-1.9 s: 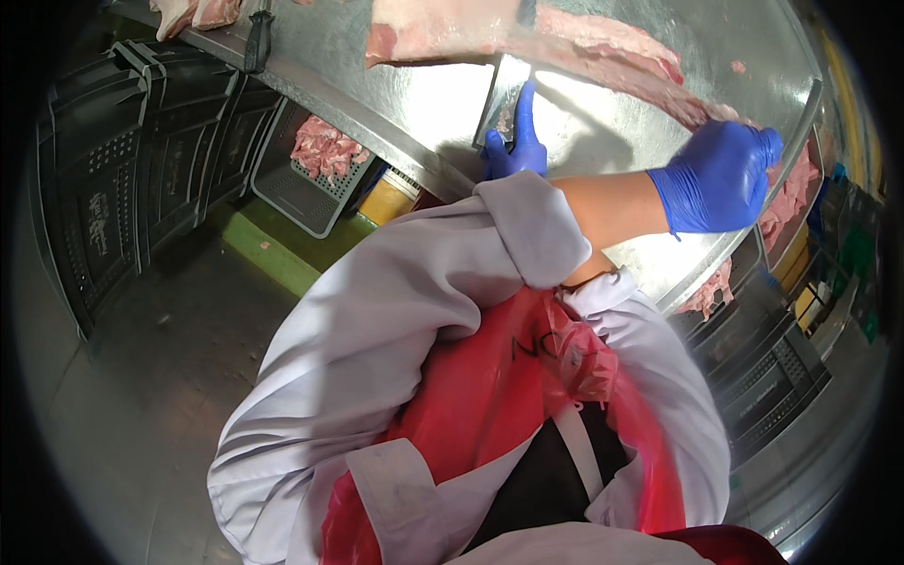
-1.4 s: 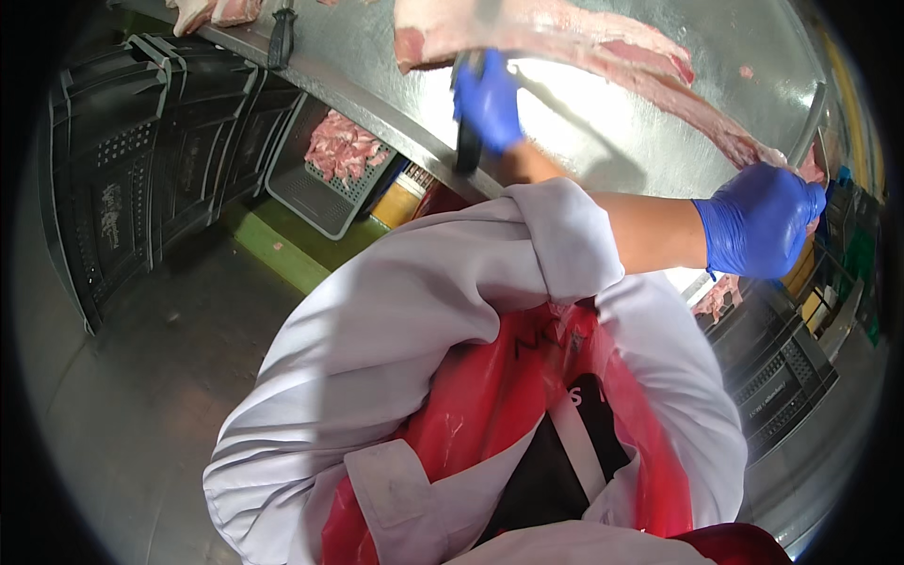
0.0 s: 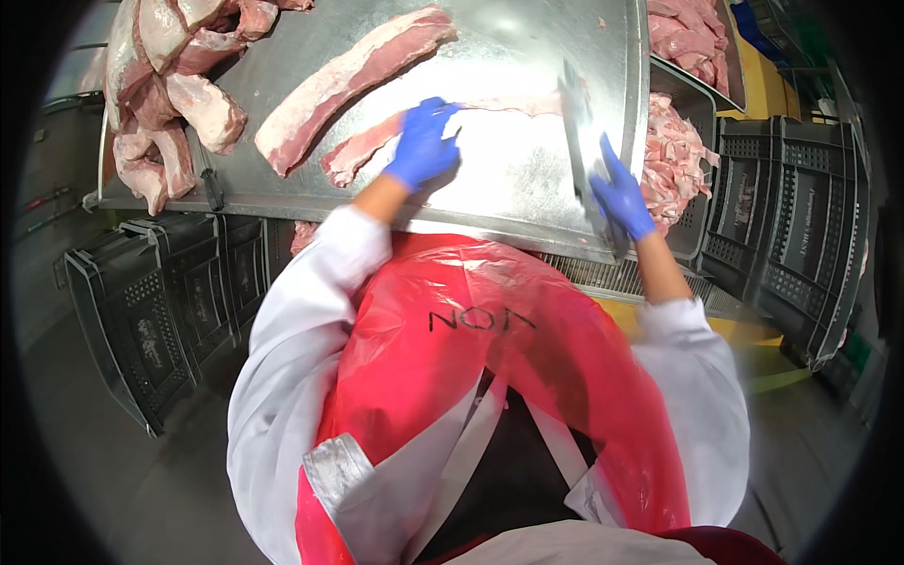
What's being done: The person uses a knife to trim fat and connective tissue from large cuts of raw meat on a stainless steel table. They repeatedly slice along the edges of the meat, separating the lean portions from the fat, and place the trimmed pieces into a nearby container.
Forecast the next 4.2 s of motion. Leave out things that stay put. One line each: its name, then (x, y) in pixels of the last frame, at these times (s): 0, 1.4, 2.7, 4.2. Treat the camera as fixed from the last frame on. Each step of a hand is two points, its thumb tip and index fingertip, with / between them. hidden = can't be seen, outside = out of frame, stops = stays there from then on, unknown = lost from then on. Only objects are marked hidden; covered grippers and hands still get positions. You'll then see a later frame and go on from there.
large black-handled knife: (588, 158) (435, 136) (646, 267) (529, 138)
long pork loin: (350, 79) (350, 79) (350, 79) (409, 93)
long strip of pork fat with lean end: (431, 117) (401, 130) hidden hidden
small meat scrap: hidden (558, 125) (631, 104) hidden
left hand: (456, 134)/(457, 110) (376, 192)/(371, 184) (626, 139)/(621, 109) (395, 120)/(397, 73)
right hand: (594, 177)/(602, 132) (455, 162)/(424, 132) (634, 304)/(659, 271) (717, 193)/(717, 188)

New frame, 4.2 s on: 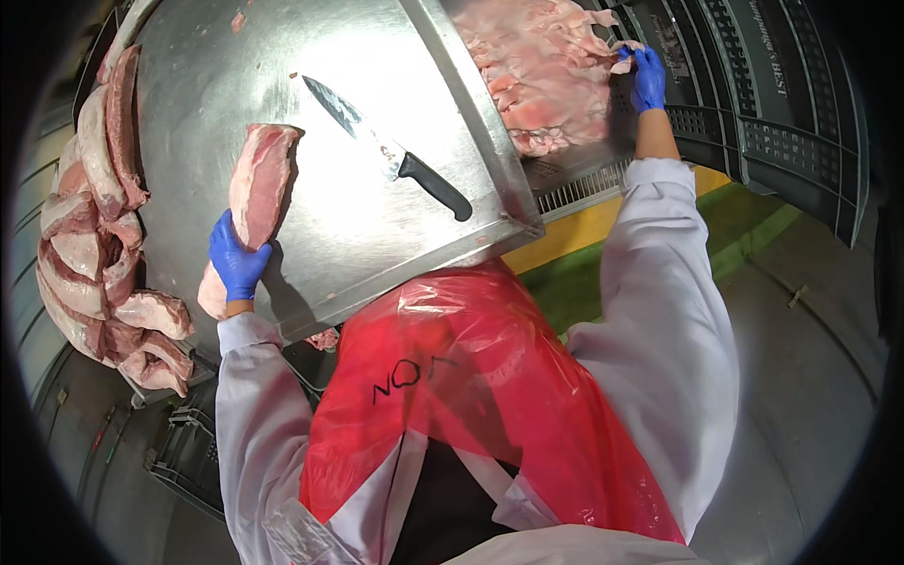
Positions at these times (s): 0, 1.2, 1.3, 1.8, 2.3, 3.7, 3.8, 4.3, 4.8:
large black-handled knife: (384, 148) (413, 124) (416, 108) (372, 40) (398, 76) (463, 193) (466, 150) (400, 59) (340, 155)
long pork loin: (254, 209) (264, 209) (264, 209) (266, 204) (298, 142) (270, 184) (299, 183) (296, 175) (267, 196)
left hand: (262, 242)/(229, 210) (249, 358)/(251, 356) (268, 360)/(255, 364) (272, 182)/(251, 162) (324, 100)/(321, 97) (228, 109)/(220, 112) (301, 113)/(285, 109) (300, 128)/(294, 110) (257, 120)/(261, 112)
right hand: (632, 48)/(629, 43) (442, 183)/(431, 141) (448, 160)/(432, 122) (351, 68)/(353, 69) (379, 109)/(380, 109) (440, 233)/(441, 171) (443, 190)/(453, 128) (374, 72)/(362, 48) (335, 176)/(311, 135)

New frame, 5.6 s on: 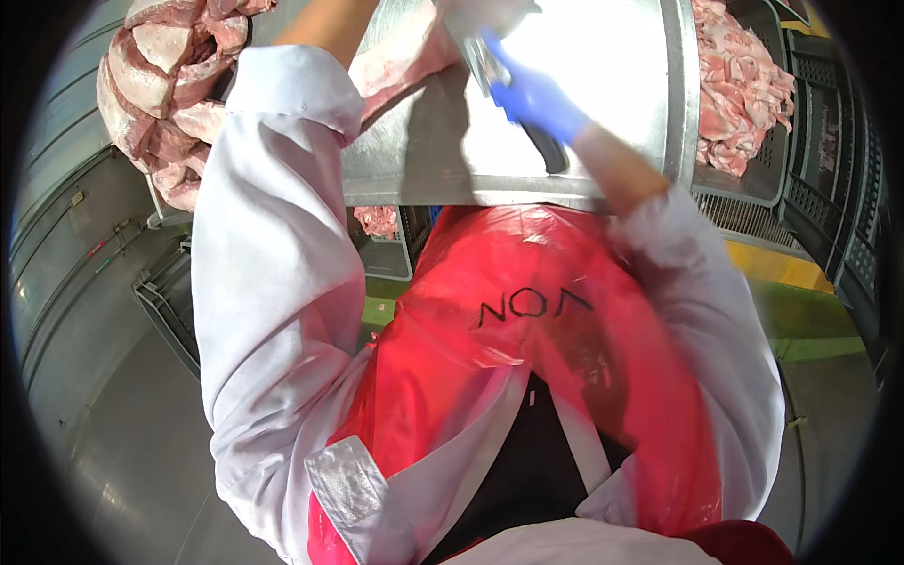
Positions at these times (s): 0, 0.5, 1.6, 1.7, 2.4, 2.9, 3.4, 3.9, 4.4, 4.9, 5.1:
large black-handled knife: (489, 71) (453, 61) (413, 95) (411, 79) (379, 129) (352, 123) (330, 136) (277, 173) (526, 151) (503, 149) (554, 50)
long pale strip of pork fat: (459, 11) (455, 20) outside outside outside outside outside hidden (488, 49) (514, 35) (496, 48)
right hand: (494, 84)/(484, 38) (454, 81)/(445, 31) (413, 101)/(415, 80) (398, 77)/(402, 65) (363, 120)/(374, 113) (345, 133)/(345, 122) (337, 156)/(333, 138) (359, 198)/(319, 163) (563, 174)/(526, 127) (547, 155)/(496, 128) (566, 84)/(566, 29)

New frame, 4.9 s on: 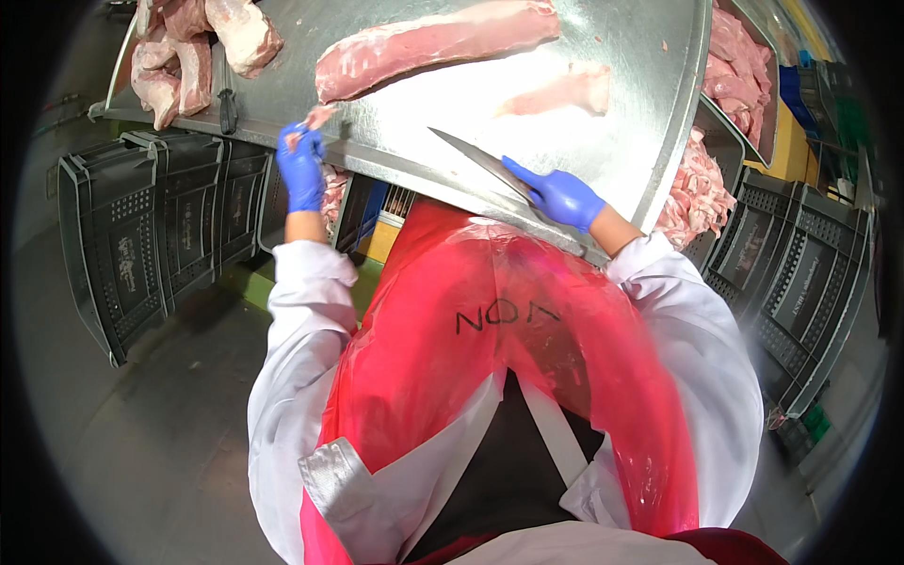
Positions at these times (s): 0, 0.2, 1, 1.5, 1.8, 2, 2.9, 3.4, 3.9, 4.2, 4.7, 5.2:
large black-handled knife: (506, 175) (582, 118) (753, 132) (573, 42) (563, 61) (564, 148) (551, 107) (629, 126) (542, 113) (529, 123) (517, 84) (518, 70)
long pork loin: (435, 42) (435, 42) (430, 39) (445, 76) (447, 79) (450, 83) (477, 78) (474, 95) (470, 92) (447, 82) stops
long pale strip of pork fat: (562, 93) (543, 96) hidden hidden hidden hidden hidden hidden hidden hidden hidden hidden
thin strip of silverskin: hidden hidden hidden hidden hidden hidden hidden hidden (532, 56) (519, 42) (518, 35) (471, 49)
left hand: (312, 131)/(307, 127) (281, 181)/(272, 174) (427, 58)/(420, 11) (461, 105)/(457, 64) (462, 108)/(460, 68) (461, 103)/(455, 63) (524, 17)/(520, 20) (546, 65)/(536, 59) (553, 44)/(543, 45) (538, 24)/(535, 28) (547, 16)/(546, 23) (460, 54)/(475, 29)
right hand: (540, 194)/(510, 156) (580, 146)/(598, 108) (738, 150)/(762, 138) (569, 57)/(586, 35) (564, 77)/(578, 49) (567, 180)/(575, 140) (552, 129)/(561, 96) (620, 141)/(643, 118) (542, 124)/(554, 91) (534, 131)/(542, 94) (512, 104)/(527, 71) (517, 80)/(536, 51)

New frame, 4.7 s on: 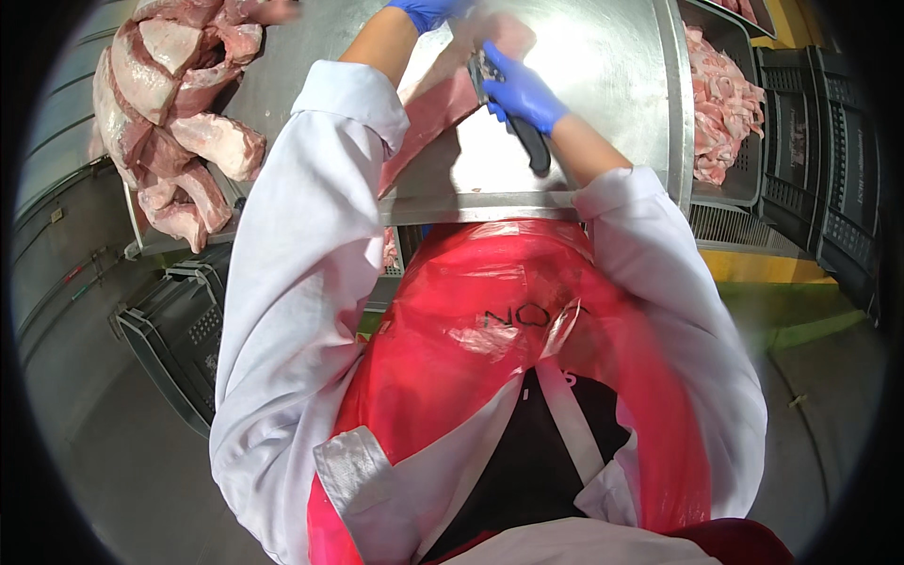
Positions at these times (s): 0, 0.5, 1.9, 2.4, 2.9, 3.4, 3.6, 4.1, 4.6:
large black-handled knife: (487, 78) (479, 64) (388, 153) (375, 193) (391, 213) (478, 27) outside (419, 155) (387, 164)
long pork loin: (435, 99) (435, 99) (435, 99) (435, 99) (435, 99) (399, 123) (383, 115) (241, 239) (241, 239)
thin strip of silverskin: (460, 28) (428, 64) (329, 130) (226, 230) (180, 293) hidden hidden hidden hidden
left hand: outside/(478, 2) (421, 74)/(420, 43) (304, 23)/(311, 8) unknown
right hand: (494, 100)/(490, 58) (483, 75)/(485, 35) (395, 167)/(387, 132) (380, 199)/(366, 159) (402, 228)/(392, 190) (478, 45)/(481, 1) (477, 9)/outside (447, 163)/(410, 136) (411, 167)/(377, 138)

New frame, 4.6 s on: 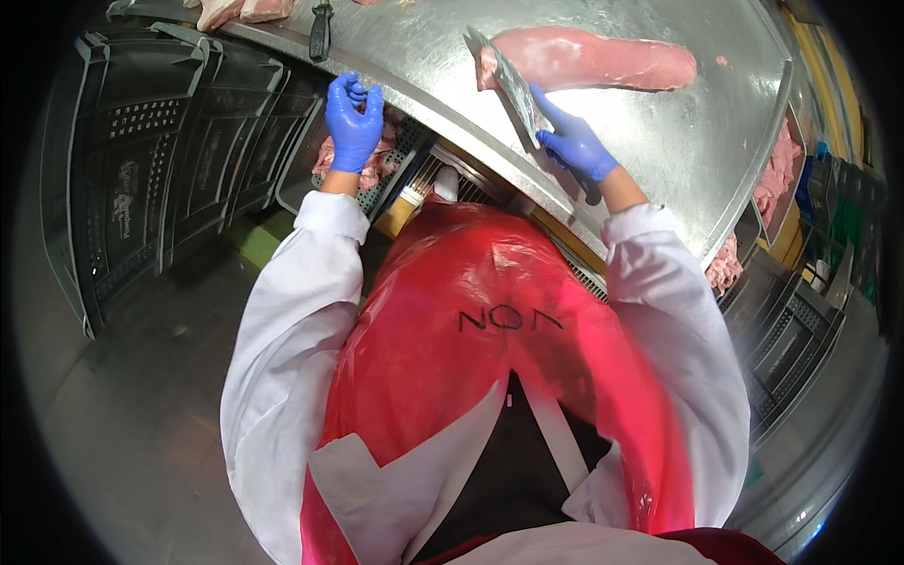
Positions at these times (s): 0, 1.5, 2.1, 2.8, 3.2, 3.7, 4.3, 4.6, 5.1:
large black-handled knife: (525, 113) (520, 104) (490, 98) (458, 73) (443, 68) (589, 166) (686, 119) (657, 38) (661, 89)
long pork loin: (588, 61) (582, 56) (568, 51) (550, 38) (547, 38) (557, 42) (624, 109) stops
left hand: (378, 88)/(359, 77) (469, 61)/(465, 62) (378, 52)/(366, 51) (431, 57)/(429, 61) (429, 64)/(429, 68) (404, 67)/(386, 30) (620, 146)/(602, 87) (607, 139)/(593, 88) (583, 50)/(563, 32)
right hand: (544, 135)/(540, 88) (539, 127)/(526, 84) (507, 118)/(496, 77) (477, 93)/(461, 50) (467, 99)/(443, 53) (598, 196)/(605, 149) (676, 137)/(698, 111) (656, 53)/(665, 27) (655, 100)/(662, 73)

